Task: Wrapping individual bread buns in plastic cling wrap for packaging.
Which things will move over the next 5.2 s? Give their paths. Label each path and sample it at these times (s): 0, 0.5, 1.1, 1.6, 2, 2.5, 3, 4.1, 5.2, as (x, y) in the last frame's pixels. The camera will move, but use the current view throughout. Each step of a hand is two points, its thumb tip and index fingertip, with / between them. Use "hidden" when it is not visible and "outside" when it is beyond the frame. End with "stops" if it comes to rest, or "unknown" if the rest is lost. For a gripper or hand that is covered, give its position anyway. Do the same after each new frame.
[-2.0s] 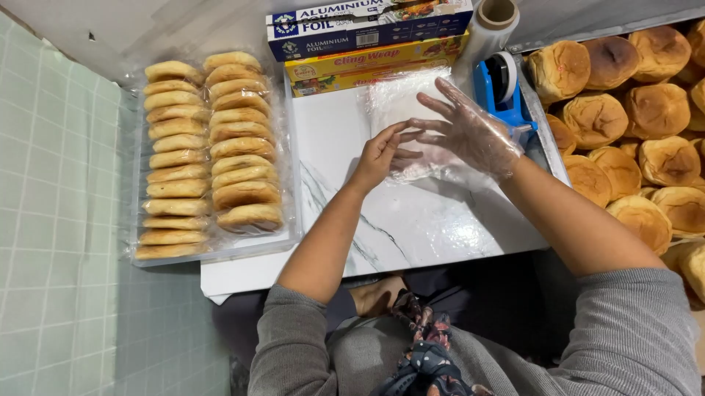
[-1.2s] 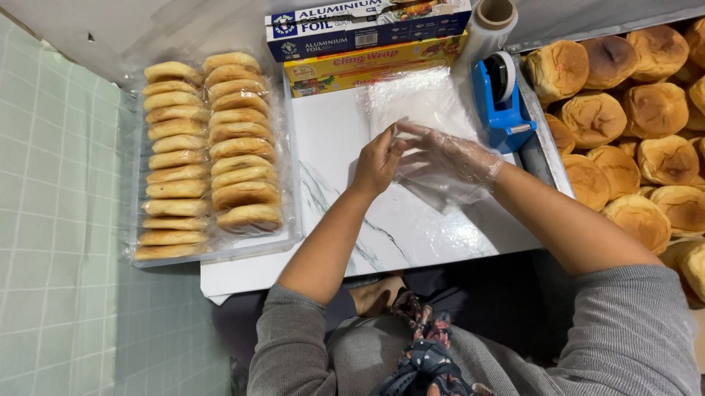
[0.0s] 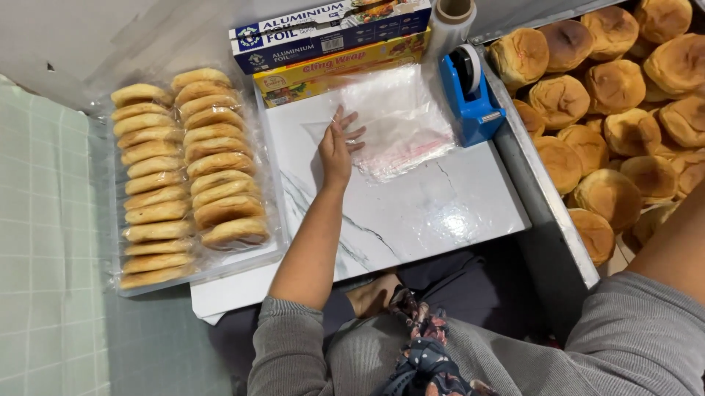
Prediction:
round golden bread bun: (632, 132) (632, 132) (630, 132) (579, 122) (527, 111) (440, 94) (422, 118) (400, 128) (387, 132)
clear plastic bag: (352, 137) (351, 139) (351, 141) (351, 139) (351, 138) (359, 136) (404, 136) stops
left hand: (335, 124)/(339, 106) (333, 125)/(337, 108) (333, 127)/(338, 109) (329, 129)/(338, 110) (330, 127)/(340, 109) (337, 122)/(347, 109) (373, 132)/(378, 116) (391, 148)/(382, 124) (392, 149)/(380, 129)

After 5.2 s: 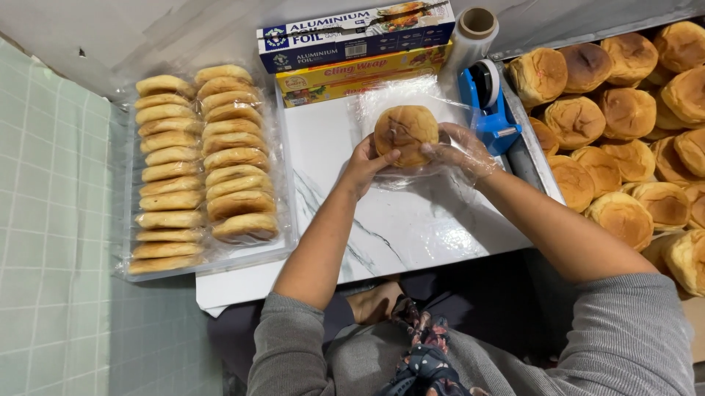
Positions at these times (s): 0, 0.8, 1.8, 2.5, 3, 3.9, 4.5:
round golden bread bun: (405, 136) (379, 119) (411, 132) (405, 157) (409, 151) (404, 122) (409, 128)
clear plastic bag: (416, 141) (390, 120) (414, 122) (406, 153) (410, 149) (405, 123) (410, 130)
left hand: (404, 156)/(394, 135) (390, 140)/(372, 122) (384, 139)/(394, 127) (386, 131)/(393, 129) (383, 128)/(390, 126) (381, 135)/(382, 129) (404, 181)/(395, 130)
right hand: (420, 146)/(421, 133) (473, 101)/(441, 117) (438, 114)/(432, 110) (421, 133)/(422, 123) (443, 116)/(438, 115) (432, 127)/(434, 121) (438, 116)/(443, 133)

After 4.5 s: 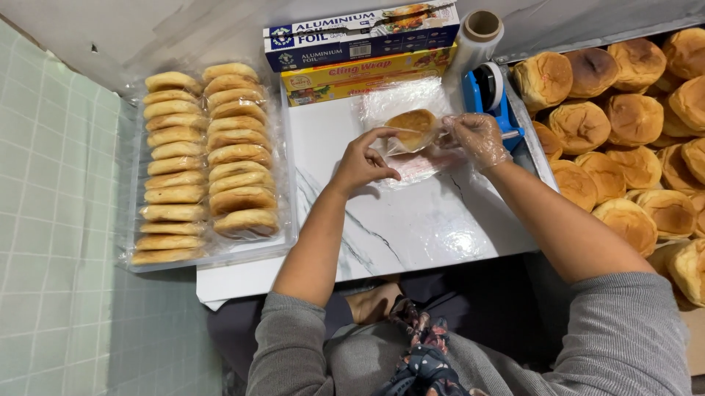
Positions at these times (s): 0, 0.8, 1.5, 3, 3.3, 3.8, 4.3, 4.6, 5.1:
round golden bread bun: (411, 130) (404, 140) (401, 143) (399, 139) (403, 135) (391, 149) (398, 161) (398, 160) (392, 149)
clear plastic bag: (412, 132) (405, 142) (401, 146) (395, 141) (400, 138) (391, 149) (400, 161) (400, 162) (392, 152)
left hand: (405, 182)/(397, 132) (389, 156)/(386, 147) (366, 151)/(365, 140) (373, 143)/(356, 121) (391, 140)/(367, 111) (407, 162)/(396, 135) (406, 176)/(399, 141) (403, 174)/(398, 139) (398, 161)/(385, 124)
right hand: (441, 119)/(445, 135) (437, 132)/(434, 135) (437, 143)/(440, 146) (408, 170)/(404, 142) (407, 154)/(410, 131) (403, 161)/(401, 146) (429, 133)/(434, 130) (433, 126)/(444, 126) (417, 146)/(419, 133)

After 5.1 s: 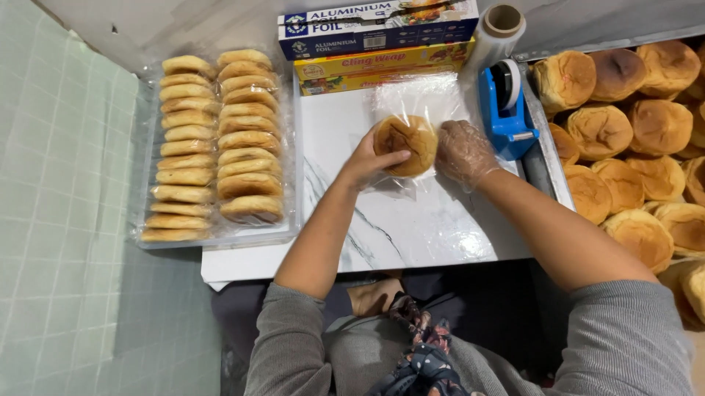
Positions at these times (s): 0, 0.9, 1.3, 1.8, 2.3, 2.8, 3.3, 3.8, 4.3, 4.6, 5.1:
round golden bread bun: (404, 144) (222, 210) (238, 219) (239, 222) (237, 220) (242, 220) (230, 219) stops
clear plastic bag: (404, 147) (232, 211) (245, 221) stops
left hand: (410, 157)/(399, 118) (238, 230)/(253, 198) (240, 239)/(247, 217) (230, 221)/(230, 219) (242, 241)/(230, 201) (286, 226)/(254, 199) (293, 213)/(252, 166) (271, 205)/(257, 168) (295, 185)/(295, 160) (290, 191)/(286, 165) (296, 186)/(283, 150)
right hand: (430, 143)/(433, 129) (432, 157)/(438, 145) (431, 157)/(439, 144) (431, 156)/(439, 145) (430, 156)/(439, 144) stops

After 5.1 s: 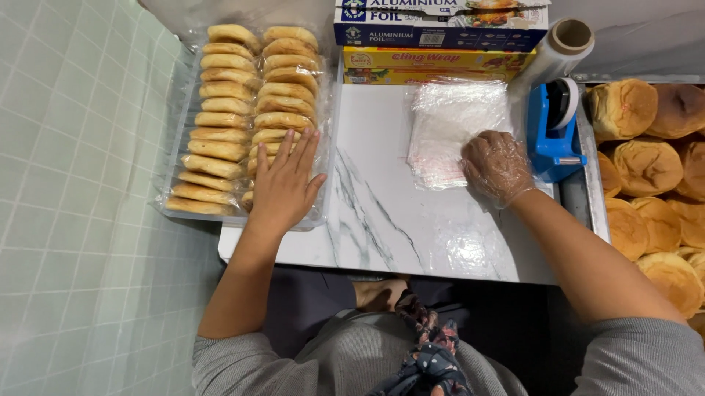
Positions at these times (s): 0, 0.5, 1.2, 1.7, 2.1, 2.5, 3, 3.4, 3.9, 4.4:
clear plastic bag: (457, 134) (457, 134) (457, 134) (457, 134) (458, 137) (456, 141) (464, 145) (466, 144) (469, 155) (478, 165)
left hand: (325, 174)/(317, 135) (329, 157)/(287, 112) (446, 160)/(454, 148) (442, 186)/(456, 148) (442, 195)/(458, 151) (445, 154)/(448, 154) (454, 161)/(457, 146) (447, 151)/(452, 147) (450, 148)/(448, 147) (477, 174)/(480, 172)
right hand: (464, 162)/(473, 145) (456, 172)/(460, 146) (457, 173)/(464, 152) (467, 151)/(473, 154) (472, 144)/(474, 156) (478, 144)/(479, 156) (485, 156)/(482, 153) (494, 160)/(496, 152) (460, 170)/(459, 162) (490, 155)/(487, 122)

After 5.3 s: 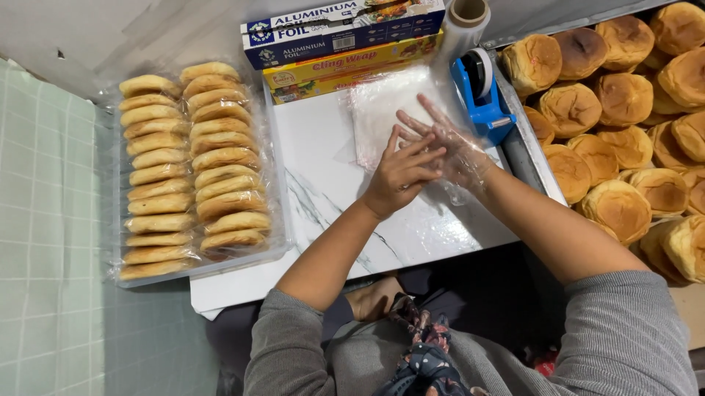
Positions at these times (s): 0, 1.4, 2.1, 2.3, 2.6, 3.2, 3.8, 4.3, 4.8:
clear plastic bag: (433, 156) (423, 165) (402, 141) (394, 140) (390, 138) (391, 139) (384, 139) (378, 145) (399, 145)
round golden bread bun: (569, 111) (569, 111) (569, 111) (569, 111) (569, 111) (569, 109) (601, 64) (460, 105) (429, 116)
left hand: (439, 176)/(443, 176) (384, 134)/(396, 121) (368, 128)/(378, 109) (359, 125)/(365, 108) (353, 125)/(358, 107) (353, 124)/(359, 107) (340, 122)/(350, 107) (345, 124)/(353, 113) (385, 131)/(378, 114)
right hand: (432, 127)/(417, 95) (410, 155)/(383, 144) (471, 118)/(456, 101) (581, 72)/(573, 56) (630, 95)/(627, 91) (566, 103)/(598, 101) (602, 53)/(613, 50) (459, 94)/(461, 87) (435, 110)/(435, 97)

